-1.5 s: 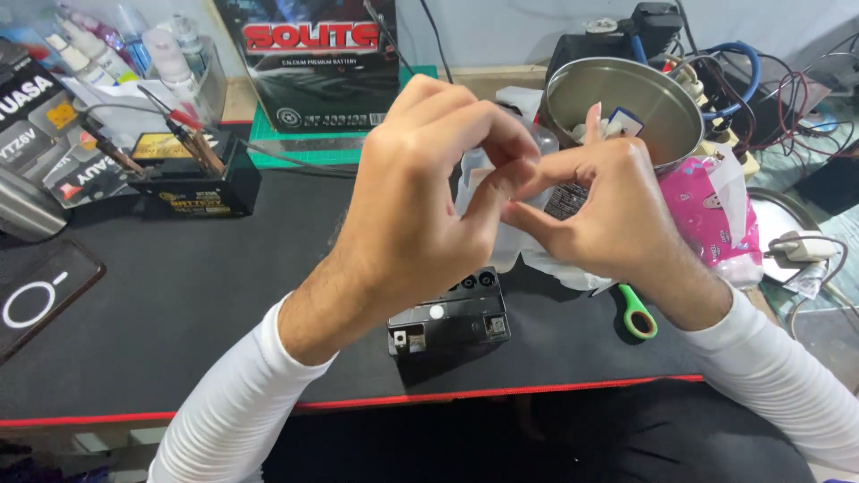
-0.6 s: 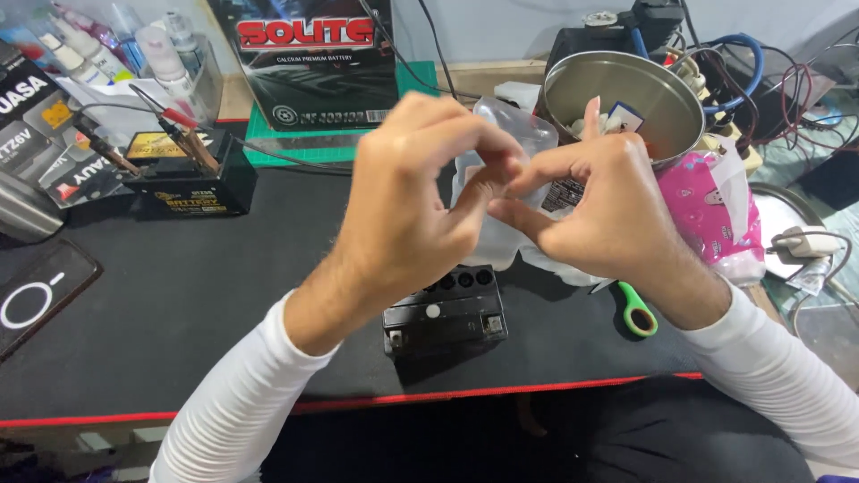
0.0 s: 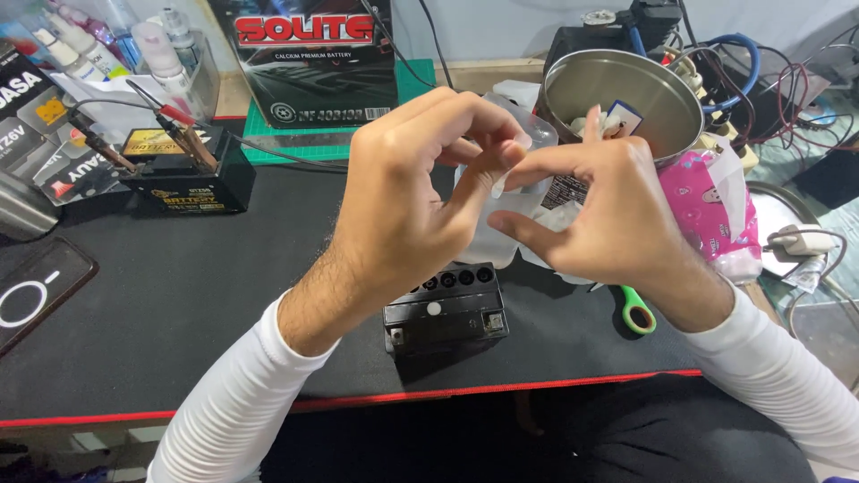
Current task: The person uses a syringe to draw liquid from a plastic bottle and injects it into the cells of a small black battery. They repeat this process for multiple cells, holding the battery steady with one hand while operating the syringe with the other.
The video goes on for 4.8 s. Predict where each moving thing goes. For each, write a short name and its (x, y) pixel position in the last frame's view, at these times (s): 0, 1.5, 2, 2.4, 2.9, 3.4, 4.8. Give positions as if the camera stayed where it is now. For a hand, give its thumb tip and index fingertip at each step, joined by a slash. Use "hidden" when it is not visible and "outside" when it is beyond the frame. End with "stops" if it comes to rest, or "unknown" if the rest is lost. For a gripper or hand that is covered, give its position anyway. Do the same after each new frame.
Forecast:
clear plastic syringe: (499, 185) (514, 190) (501, 186) (504, 173) (502, 171) (538, 149) (538, 203)
left hand: (511, 142)/(510, 154) (522, 156)/(522, 168) (513, 150)/(506, 161) (509, 153)/(496, 101) (405, 189)/(392, 180) (408, 192)/(408, 193) (404, 195)/(402, 199)
right hand: (496, 213)/(503, 183) (495, 203)/(506, 191) (481, 207)/(502, 166) (488, 202)/(491, 157) (486, 194)/(503, 144) (524, 149)/(592, 88) (522, 208)/(651, 103)

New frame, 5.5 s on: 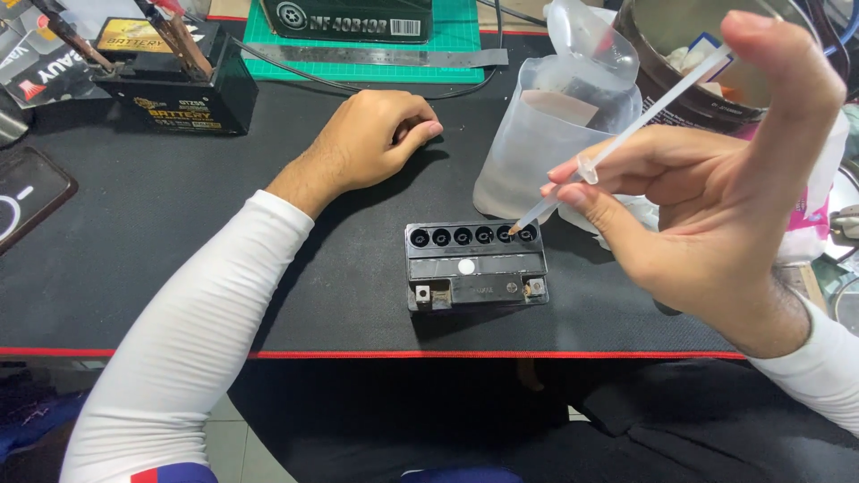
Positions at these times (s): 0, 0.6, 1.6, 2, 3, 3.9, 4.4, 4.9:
clear plastic syringe: (588, 169) (579, 168) (586, 172) (579, 178) (556, 190) (600, 117) hidden hidden
left hand: (437, 129)/(430, 133) (394, 317)/(494, 214) (431, 317)/(495, 221) (432, 317)/(495, 221) (436, 317)/(496, 219) (547, 114)/(543, 114) (544, 93)/(570, 89) (578, 69)/(611, 55)
right hand: (556, 179)/(730, 38) (557, 185)/(706, 66) (564, 172)/(618, 121) (570, 175)/(639, 108) (563, 188)/(610, 173) (589, 106)/(631, 89) (589, 109)/(665, 48) (588, 110)/(671, 63)

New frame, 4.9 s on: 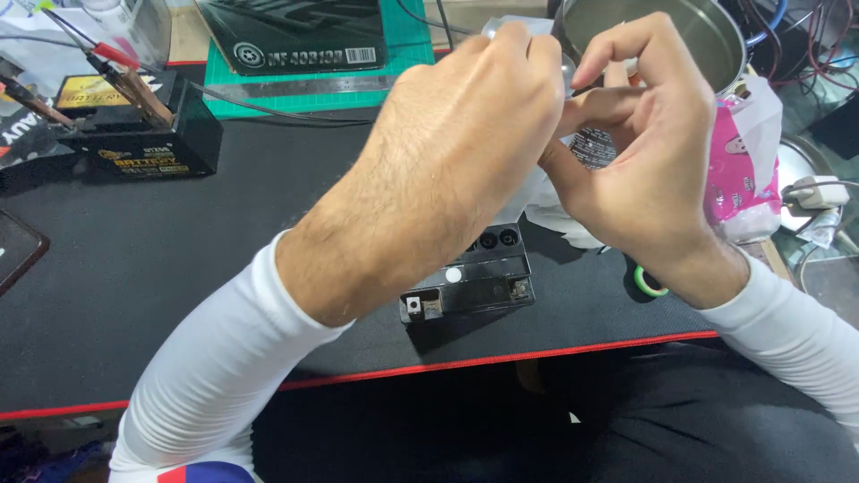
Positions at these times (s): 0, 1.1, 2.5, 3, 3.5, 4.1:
left hand: (507, 87)/(532, 74) (509, 82)/(521, 70) (555, 55)/(535, 52) (579, 5)/(543, 23) (566, 41)/(542, 45) (562, 49)/(545, 40)
right hand: (522, 124)/(586, 77) (508, 125)/(599, 103) (509, 120)/(601, 101) (515, 117)/(601, 105) stops

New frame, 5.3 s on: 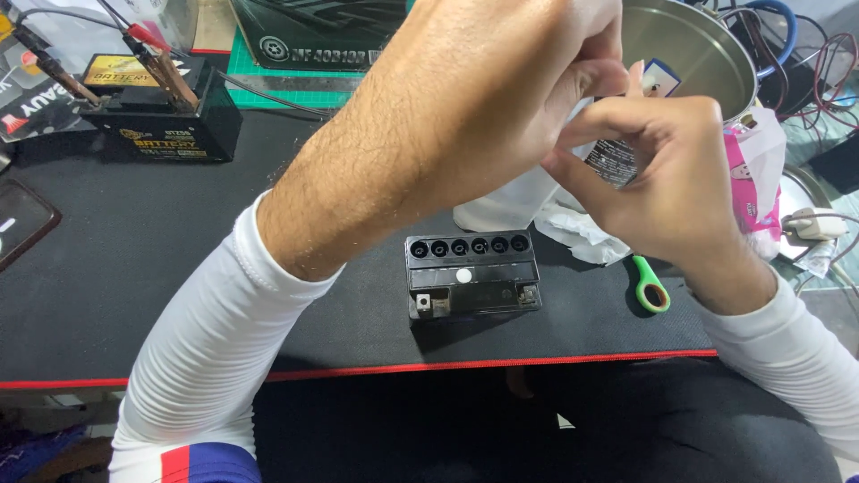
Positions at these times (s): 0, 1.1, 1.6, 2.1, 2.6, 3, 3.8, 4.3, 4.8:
clear plastic syringe: (564, 131) (592, 105) (579, 112) (557, 130) (665, 85) (670, 131) (538, 171) (521, 185) (517, 185)
left hand: (598, 73)/(574, 77) (612, 108)/(586, 72) (579, 89)/(577, 89) (564, 3)/outside (421, 150)/(435, 132) (415, 162)/(428, 149) (420, 170)/(420, 176) stops
right hand: (543, 148)/(547, 150) (560, 147)/(548, 156) (541, 156)/(541, 149) (526, 150)/(545, 143) (632, 77)/outside (649, 128)/(641, 149) (519, 183)/(639, 80) (505, 180)/(610, 95) (507, 189)/(591, 121)

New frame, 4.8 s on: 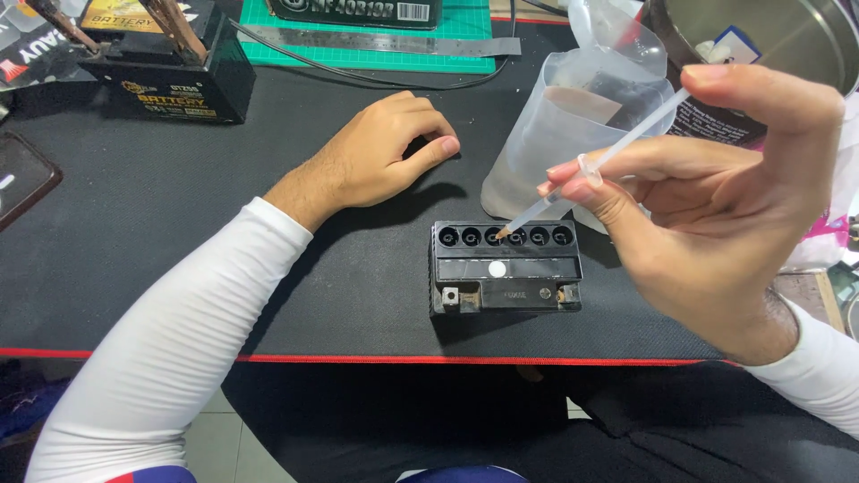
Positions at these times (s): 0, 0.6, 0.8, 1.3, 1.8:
clear plastic syringe: (584, 172) (573, 180) (566, 185) (553, 198) (547, 202)
left hand: (454, 143)/(449, 154) (455, 143)/(448, 154) (455, 142)/(448, 153) (454, 138)/(449, 148) outside
right hand: (566, 174)/(706, 95) (567, 169)/(647, 130) (567, 173)/(636, 135) (564, 176)/(603, 151) (566, 182)/(589, 164)

